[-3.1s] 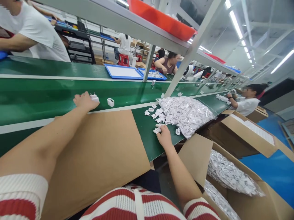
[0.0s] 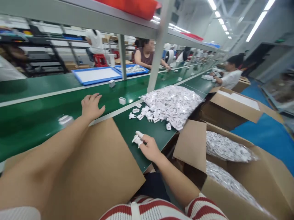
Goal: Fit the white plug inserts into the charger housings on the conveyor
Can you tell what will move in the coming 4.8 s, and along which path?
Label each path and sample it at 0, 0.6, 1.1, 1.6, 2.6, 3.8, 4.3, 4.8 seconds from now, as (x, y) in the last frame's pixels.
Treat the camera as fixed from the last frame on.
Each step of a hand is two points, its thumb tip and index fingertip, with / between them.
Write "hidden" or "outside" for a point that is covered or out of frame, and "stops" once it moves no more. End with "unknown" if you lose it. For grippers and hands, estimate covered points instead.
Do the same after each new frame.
white charger housing: (122, 101) (121, 105) (99, 179) (87, 186) (82, 198) outside stops
white plug insert: (137, 140) (130, 145) (128, 151) (120, 150) (118, 151) (58, 119) stops
left hand: (105, 105)/(100, 95) (120, 104)/(116, 102) (114, 164)/(114, 155) (114, 167)/(114, 159) (112, 167)/(112, 164) (51, 198)/(48, 177) unknown
right hand: (138, 141)/(134, 141) (133, 150)/(132, 140) (125, 160)/(125, 150) (120, 159)/(112, 156) (111, 162)/(105, 151) (157, 107)/(162, 103) (154, 109)/(160, 105) (150, 119)/(153, 113)

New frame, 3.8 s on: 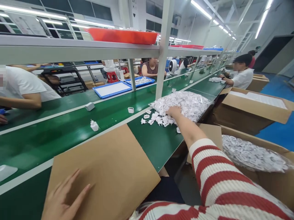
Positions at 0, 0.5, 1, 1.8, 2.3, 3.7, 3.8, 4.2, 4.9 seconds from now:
white charger housing: (131, 110) (131, 110) (131, 110) (131, 110) (131, 110) (117, 142) (116, 144) (124, 168) (125, 169)
white plug insert: hidden hidden hidden hidden hidden (149, 159) (147, 160) (134, 162) (125, 165)
right hand: (166, 112)/(171, 108) (164, 114)/(169, 110) (160, 124)/(163, 118) (157, 142)/(158, 135) (144, 128)/(141, 125) (147, 160)/(147, 155) (146, 160)/(145, 154) (135, 164)/(132, 159) (130, 166)/(124, 168)

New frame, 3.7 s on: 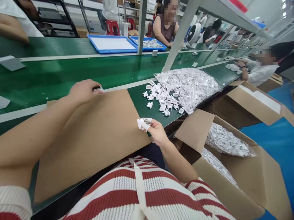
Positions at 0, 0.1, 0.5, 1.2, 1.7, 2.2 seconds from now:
white charger housing: (112, 102) (111, 103) (121, 124) (124, 125) stops
white plug insert: (142, 124) (140, 124) (127, 124) (118, 124) (124, 117) (119, 124)
right hand: (140, 124)/(140, 120) (139, 124)/(139, 119) (128, 125)/(126, 120) (123, 127)/(117, 126) (130, 118)/(124, 113) (126, 127)/(119, 127)

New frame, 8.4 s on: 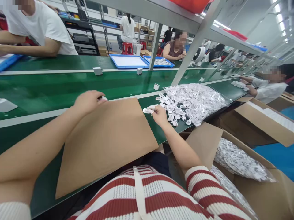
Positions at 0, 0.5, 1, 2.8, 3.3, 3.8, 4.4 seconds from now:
white charger housing: (103, 98) (126, 130) (124, 129) (87, 92) stops
white plug insert: (148, 111) (138, 124) (129, 123) (83, 87) stops
white charger housing: (156, 87) (156, 87) (156, 87) (156, 87) (137, 98) (138, 127) (138, 127)
white plug insert: hidden hidden hidden (157, 114) (158, 116) (140, 123) (139, 124)
left hand: (110, 100)/(105, 99) (131, 130)/(130, 125) (130, 130)/(130, 126) (133, 91)/(128, 85) (138, 106)/(134, 104) (141, 130)/(140, 125) (141, 130)/(140, 126)
right hand: (150, 110)/(147, 109) (141, 124)/(137, 121) (134, 126)/(127, 125) (160, 116)/(157, 116) (158, 117)/(157, 113) (144, 127)/(137, 124) (144, 128)/(139, 127)

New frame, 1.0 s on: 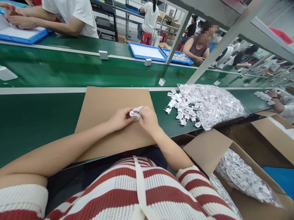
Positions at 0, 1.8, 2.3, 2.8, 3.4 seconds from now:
white charger housing: (134, 114) (104, 70) stops
white plug insert: (137, 111) (102, 65) stops
white charger housing: (162, 82) (162, 82) (162, 85) (155, 116) (154, 112)
white plug insert: hidden (166, 109) (167, 110) (148, 114) (147, 114)
left hand: (138, 118)/(137, 114) (147, 80)/(142, 74) (149, 96)/(145, 94) (148, 121)/(147, 116) (148, 120)/(147, 117)
right hand: (142, 115)/(135, 113) (169, 112)/(165, 111) (168, 110)/(167, 107) (151, 118)/(145, 114) (150, 119)/(146, 118)

